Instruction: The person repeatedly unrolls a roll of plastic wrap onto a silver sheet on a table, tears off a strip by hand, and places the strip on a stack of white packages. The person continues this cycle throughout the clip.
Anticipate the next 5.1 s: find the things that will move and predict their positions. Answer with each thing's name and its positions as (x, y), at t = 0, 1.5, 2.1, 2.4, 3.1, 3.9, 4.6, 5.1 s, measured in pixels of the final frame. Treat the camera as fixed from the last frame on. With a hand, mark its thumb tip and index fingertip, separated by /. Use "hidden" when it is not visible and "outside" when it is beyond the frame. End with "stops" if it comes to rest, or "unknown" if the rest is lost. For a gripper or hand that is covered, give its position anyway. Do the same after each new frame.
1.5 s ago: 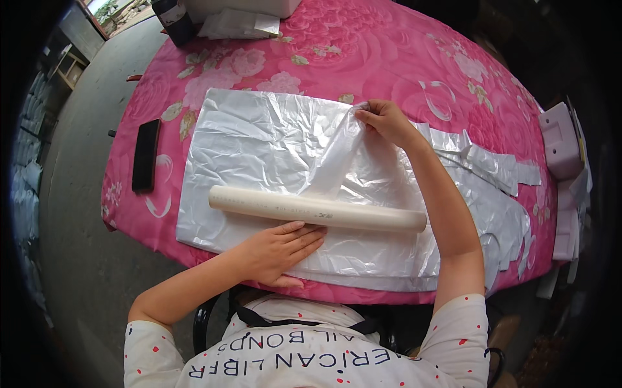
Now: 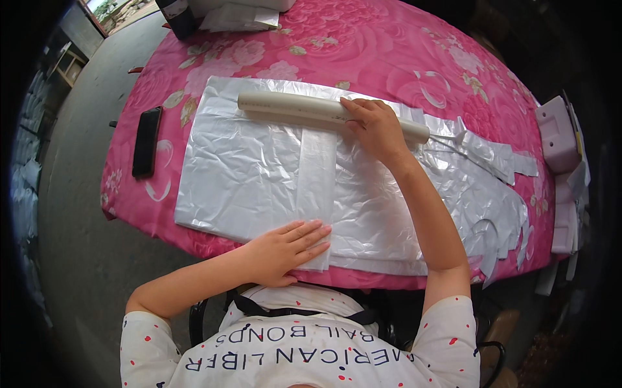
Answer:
translucent white plastic bag: (316, 186) (317, 162) (319, 173) (314, 184) (322, 169) (254, 217) (219, 111) (206, 52)
left hand: (297, 278)/(326, 244) (319, 212)/(316, 172) (303, 212)/(317, 190) (304, 221)/(316, 198) (328, 199)/(319, 152) (237, 260)/(248, 258) (210, 113)/(211, 107) (201, 53)/(190, 45)
right hand: (353, 125)/(344, 101) (329, 185)/(338, 173) (342, 191)/(322, 179) (335, 202)/(325, 194) (324, 169)/(333, 182) (227, 232)/(234, 188) (268, 188)/(266, 175) (306, 219)/(298, 205)

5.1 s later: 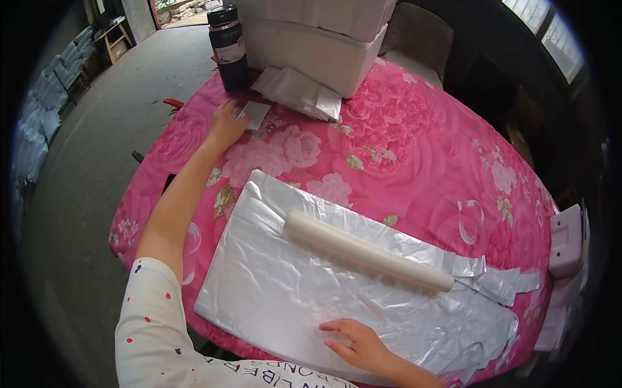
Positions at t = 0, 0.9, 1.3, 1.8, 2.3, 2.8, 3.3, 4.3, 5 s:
white plastic tube roller: (369, 254) (370, 247) (361, 302) (392, 329) (400, 341) (395, 335) (398, 332) (403, 344) (403, 344)
translucent white plastic bag: hidden hidden (394, 302) (363, 275) (390, 328) (324, 290) (345, 314) (357, 296) (332, 273)
left hand: (248, 115)/(238, 100) (281, 189)/(293, 169) (361, 344)/(374, 308) (383, 372)/(403, 349) (407, 374)/(418, 353) (258, 298)/(259, 300) (347, 332)/(370, 311) (382, 335)/(396, 308) (384, 331)/(398, 307)
right hand: (326, 342)/(321, 327) (416, 281)/(428, 256) (377, 353)/(379, 330) (486, 328)/(491, 320) (413, 368)/(424, 362) (371, 386)/(393, 379) outside/(371, 385) (485, 251)/(483, 241) (252, 289)/(259, 258)

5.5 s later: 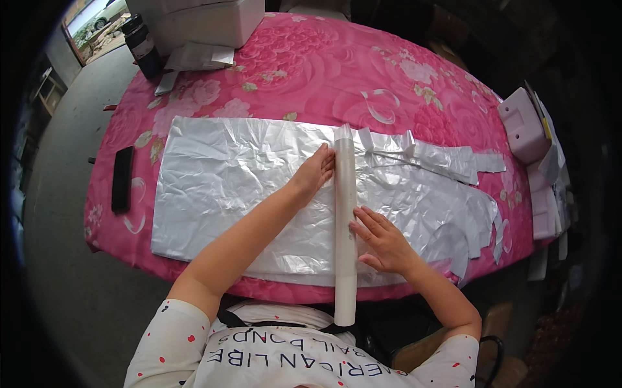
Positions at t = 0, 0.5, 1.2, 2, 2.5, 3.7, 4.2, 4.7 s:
white plastic tube roller: (345, 228) (230, 220) (167, 215) (236, 211) (239, 220) (237, 255) (233, 261) (229, 294)
translucent white plastic bag: (258, 189) (208, 185) (173, 172) (244, 175) (248, 178) (245, 228) (243, 234) (318, 188)
left hand: (325, 145)/(334, 151) (147, 191)/(163, 180) (191, 289)/(172, 262) (233, 299)/(246, 286) (225, 252)/(244, 256) (219, 292)/(223, 300) (213, 297)/(222, 303) (204, 325)/(215, 317)
right hand: (356, 257)/(352, 221) (204, 285)/(186, 259) (155, 203)/(163, 167) (220, 211)/(225, 186) (219, 217)/(231, 200) (310, 136)/(309, 134) (273, 178)/(274, 184) (364, 136)/(365, 139)

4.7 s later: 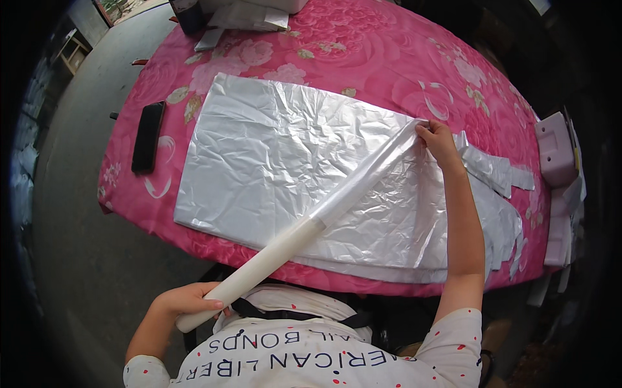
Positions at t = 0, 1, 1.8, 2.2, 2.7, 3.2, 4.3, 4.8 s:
white plastic tube roller: (253, 274) (316, 197) (350, 205) (342, 146) (345, 130) stops
translucent white plastic bag: (367, 173) (339, 160) (336, 180) (333, 195) (332, 195) (333, 207) (338, 171) (340, 171)
left hand: (223, 306)/(234, 296) (315, 281)/(329, 231) (308, 283)/(333, 244) (294, 275)/(332, 252) (302, 263)/(327, 255) (313, 251)/(335, 240) (334, 228)/(336, 185) (318, 202)/(336, 179)
right hand: (415, 126)/(415, 129) (372, 117)/(375, 114) (385, 219)/(378, 192) (369, 160)/(359, 135) (368, 159)/(358, 134) (344, 237)/(334, 218) (347, 201)/(354, 190) (348, 202)/(346, 169)

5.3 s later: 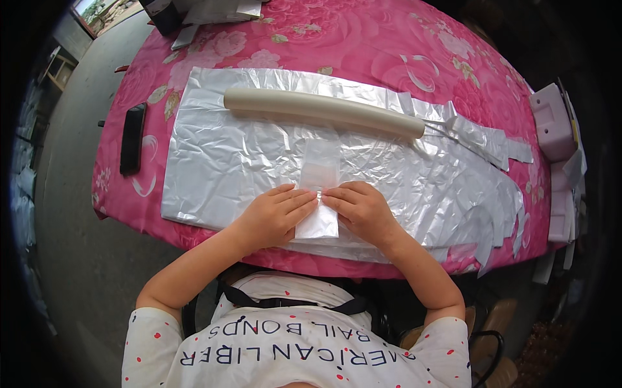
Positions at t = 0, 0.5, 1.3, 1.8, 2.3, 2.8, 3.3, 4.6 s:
translucent white plastic bag: (318, 189) (321, 165) (333, 174) (318, 168) (230, 240) (188, 56) (194, 48) (188, 45)
left hand: (295, 218)/(317, 201) (307, 172)/(292, 139) (345, 211)/(325, 151) (267, 255)/(275, 248) (221, 249)/(218, 237) (175, 59)/(175, 53) (185, 49)/(172, 49) (180, 60)/(187, 44)
right hand: (337, 208)/(326, 197) (333, 172)/(337, 183) (338, 190)/(350, 187) (285, 182)/(290, 144) (236, 238)/(230, 228) (273, 222)/(266, 210) (277, 217)/(272, 212) (275, 214)/(271, 210)

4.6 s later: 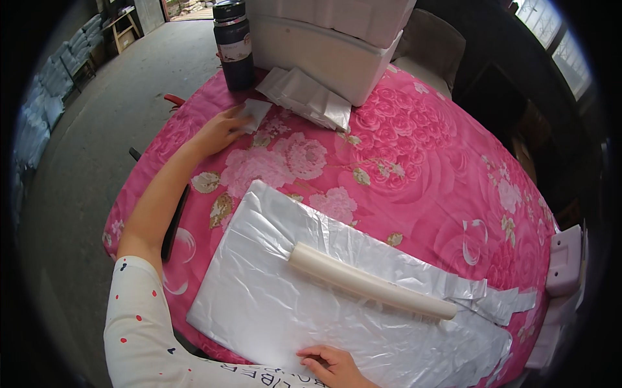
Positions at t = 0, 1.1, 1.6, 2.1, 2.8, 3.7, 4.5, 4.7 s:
white plastic tube roller: (373, 285) (373, 285) (373, 285) (373, 285) (379, 270) (398, 348) (407, 361) (407, 361)
translucent white plastic bag: (254, 114) (257, 127) stops
translucent white plastic bag: hidden hidden hidden hidden outside (419, 333) outside hidden
right hand: (304, 359)/(301, 352) (310, 376)/(306, 367) (298, 385)/(294, 375) outside/(300, 382) (421, 299)/(435, 281) (479, 348)/(487, 342) outside/(365, 372) outside/(364, 377)

